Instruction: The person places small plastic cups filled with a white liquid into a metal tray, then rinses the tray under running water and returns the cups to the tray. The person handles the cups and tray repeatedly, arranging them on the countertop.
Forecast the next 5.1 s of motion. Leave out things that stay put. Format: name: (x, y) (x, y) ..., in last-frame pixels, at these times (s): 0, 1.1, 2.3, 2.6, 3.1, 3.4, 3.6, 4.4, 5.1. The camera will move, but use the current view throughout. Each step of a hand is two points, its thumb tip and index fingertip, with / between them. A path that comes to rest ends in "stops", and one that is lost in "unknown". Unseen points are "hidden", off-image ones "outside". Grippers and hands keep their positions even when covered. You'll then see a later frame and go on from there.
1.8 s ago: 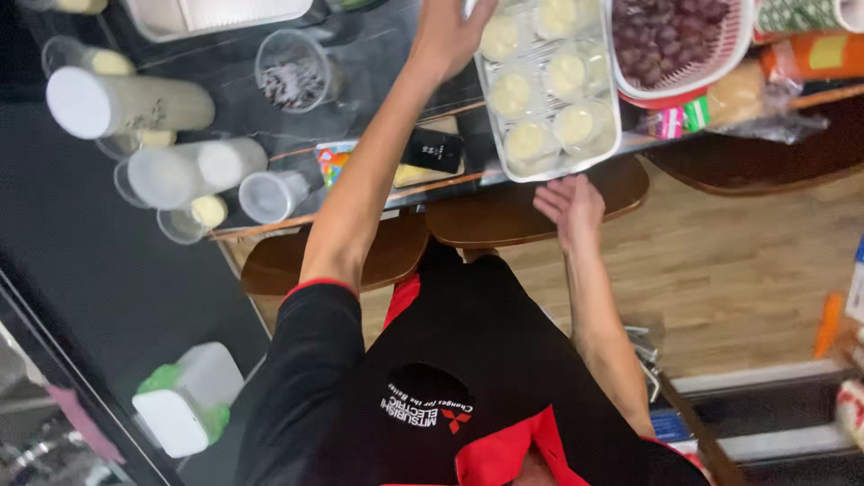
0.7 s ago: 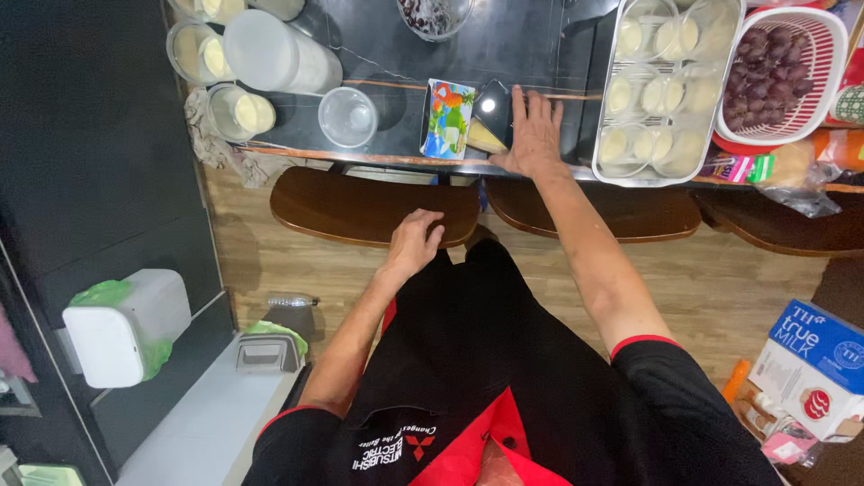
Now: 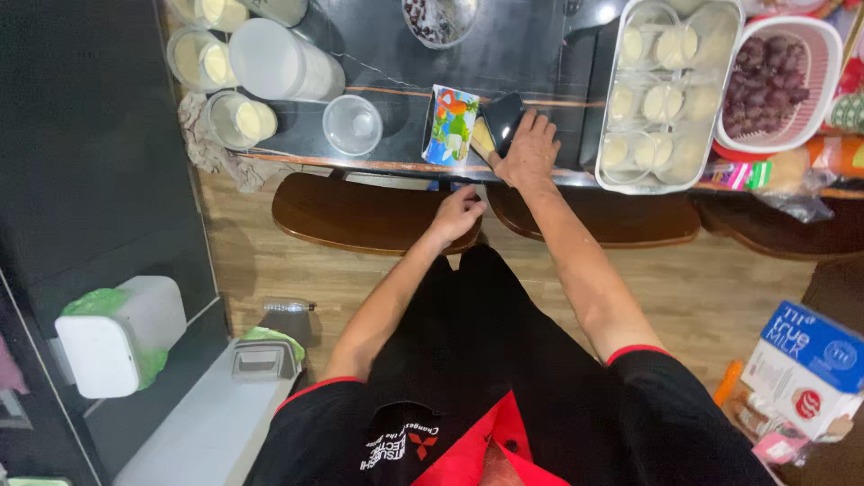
black smartphone: (504, 120) (522, 168) (550, 192) (571, 220) (630, 304) (685, 345) (732, 384) outside outside
long black wallet: (483, 140) (496, 158) (521, 188) (542, 210) (606, 281) (658, 317) (722, 363) outside outside
left hand: (483, 204)/(473, 186) (485, 184)/(477, 167) (508, 235)/(516, 191) (528, 254)/(538, 222) (587, 312)/(599, 288) (638, 340)/(648, 320) (695, 373)/(703, 358) outside outside
right hand: (493, 159)/(535, 110) (520, 179)/(517, 161) (525, 204)/(540, 178) (536, 231)/(561, 207) (600, 297)/(617, 281) (652, 331)/(662, 316) (697, 364)/(706, 351) (849, 448)/(836, 438) outside

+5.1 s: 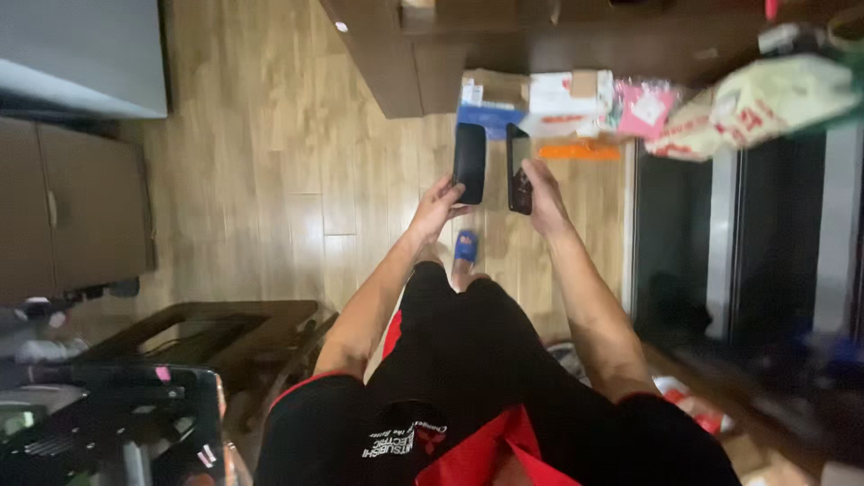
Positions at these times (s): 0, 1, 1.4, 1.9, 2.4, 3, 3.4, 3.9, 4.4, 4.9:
black smartphone: (518, 169) outside outside outside outside hidden hidden hidden hidden hidden
long black wallet: (468, 163) (461, 1) (461, 1) outside outside hidden hidden hidden hidden hidden
left hand: (459, 188)/(463, 173) (457, 36)/(448, 27) (455, 37)/(441, 30) (464, 58)/(452, 56) (426, 124)/(422, 125) (393, 374)/(395, 371) (395, 481)/(397, 477) outside outside outside
right hand: (527, 166)/(519, 164) (494, 10)/(516, 12) (491, 4)/outside (486, 19)/(497, 4) (432, 102)/(420, 84) (355, 325)/(343, 316) (342, 461)/(335, 454) outside outside outside

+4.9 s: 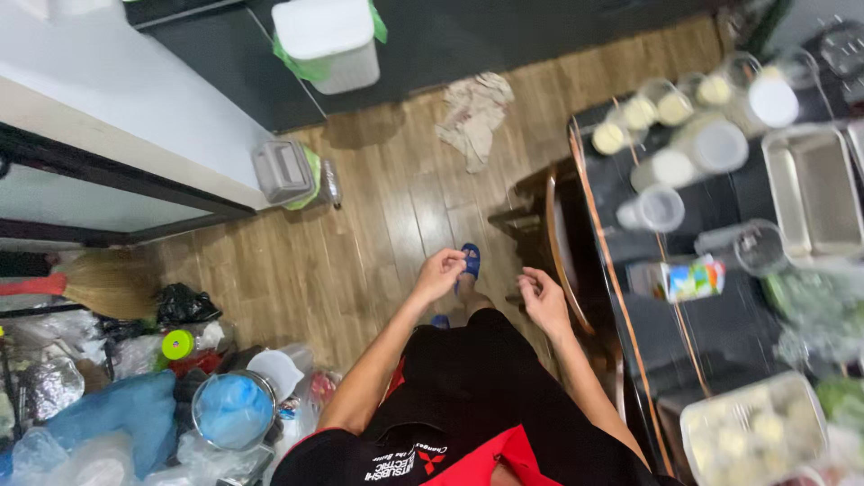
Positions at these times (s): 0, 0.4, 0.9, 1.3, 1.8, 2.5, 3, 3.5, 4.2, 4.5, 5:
ribbed metal tray: (814, 193) (814, 193) (814, 193) (814, 193) (814, 193) (783, 205) outside (818, 25) outside outside outside
left hand: (461, 262)/(462, 258) (435, 177)/(436, 176) (468, 109)/(464, 118) (513, 131)/(502, 138) (602, 118)/(615, 112) (665, 118)/(678, 109) (651, 106)/(660, 96) outside outside outside outside
right hand: (523, 279)/(525, 268) (515, 167)/(517, 159) (532, 135)/(540, 132) (574, 190)/(581, 193) (794, 262)/(796, 267) (787, 266)/(785, 260) outside (860, 127)/outside outside outside outside

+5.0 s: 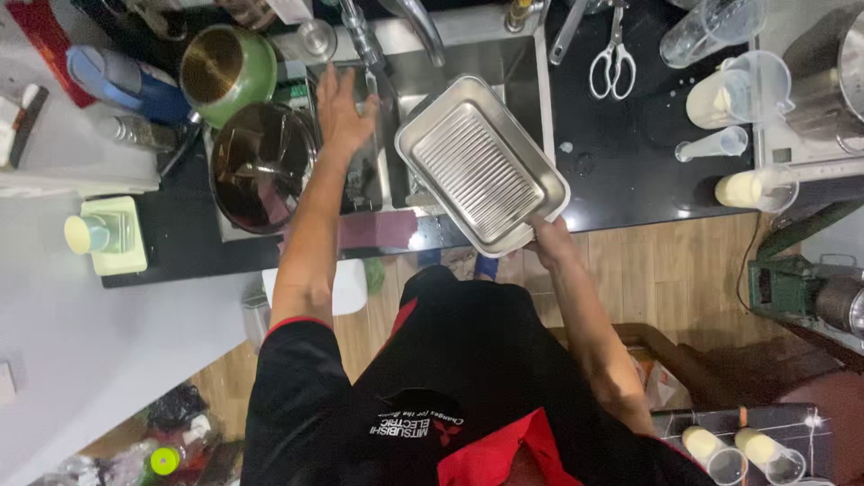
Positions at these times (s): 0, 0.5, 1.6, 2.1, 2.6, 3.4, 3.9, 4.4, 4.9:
ribbed metal tray: (482, 166) (464, 149) (465, 163) (460, 166) (471, 166) (475, 168) stops
left hand: (374, 96)/(347, 66) (363, 96)/(351, 76) (364, 117)/(341, 69) (363, 117)/(342, 71) (367, 119)/(342, 67) (369, 127)/(343, 68) stops
right hand: (526, 214)/(526, 203) (506, 200)/(501, 192) (508, 214)/(515, 202) (508, 215)/(517, 205) (512, 216)/(516, 206) (514, 219)/(516, 211) stops

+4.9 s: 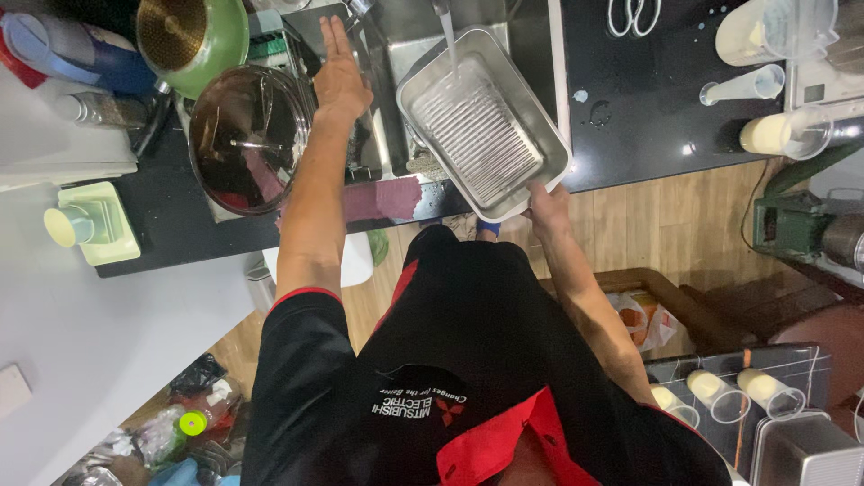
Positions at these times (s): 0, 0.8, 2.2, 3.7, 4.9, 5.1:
left hand: (363, 85)/(325, 16) (361, 85)/(325, 17) (360, 38)/(328, 24) (356, 32)/(328, 22) (379, 50)/(330, 32) (416, 78)/(411, 69)

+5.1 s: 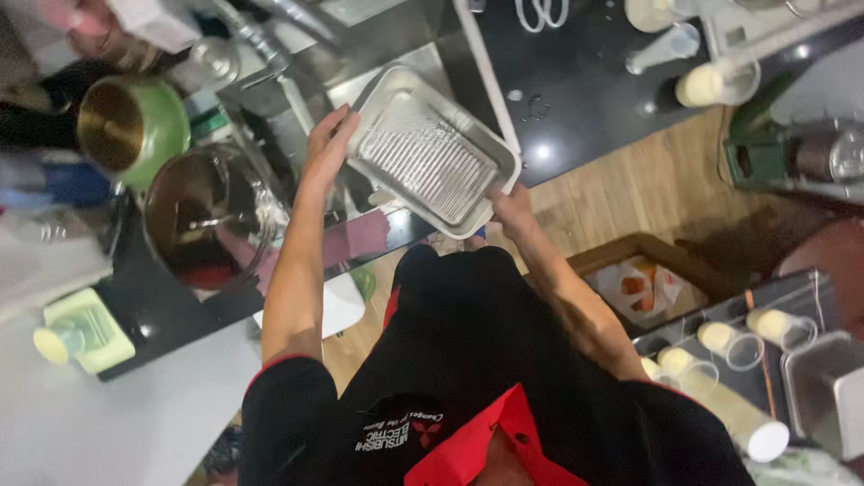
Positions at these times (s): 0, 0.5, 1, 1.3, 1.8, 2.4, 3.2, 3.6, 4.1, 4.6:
ribbed metal tray: (432, 151) (486, 165) (554, 150) (572, 145) (576, 137) stops
plastic cup of white liquid: (715, 84) (715, 84) (715, 84) (715, 84) (715, 84) (714, 80) (592, 115) (531, 140) (524, 143) (523, 137)
left hand: (352, 120)/(347, 112) (404, 156)/(398, 152) (482, 184)/(469, 193) (507, 190)/(506, 179) (510, 187)/(509, 173) (508, 186)/(509, 180) (507, 186)/(503, 191) (505, 189)/(504, 190) stops
right hand: (486, 184)/(489, 179) (555, 178)/(553, 173) (623, 127)/(628, 125) (636, 112)/(637, 111) (647, 98)/(657, 87) (697, 89)/(760, 47) (578, 142)/(607, 73) (523, 166)/(532, 104) (517, 173)/(525, 106) (526, 167)/(539, 97)

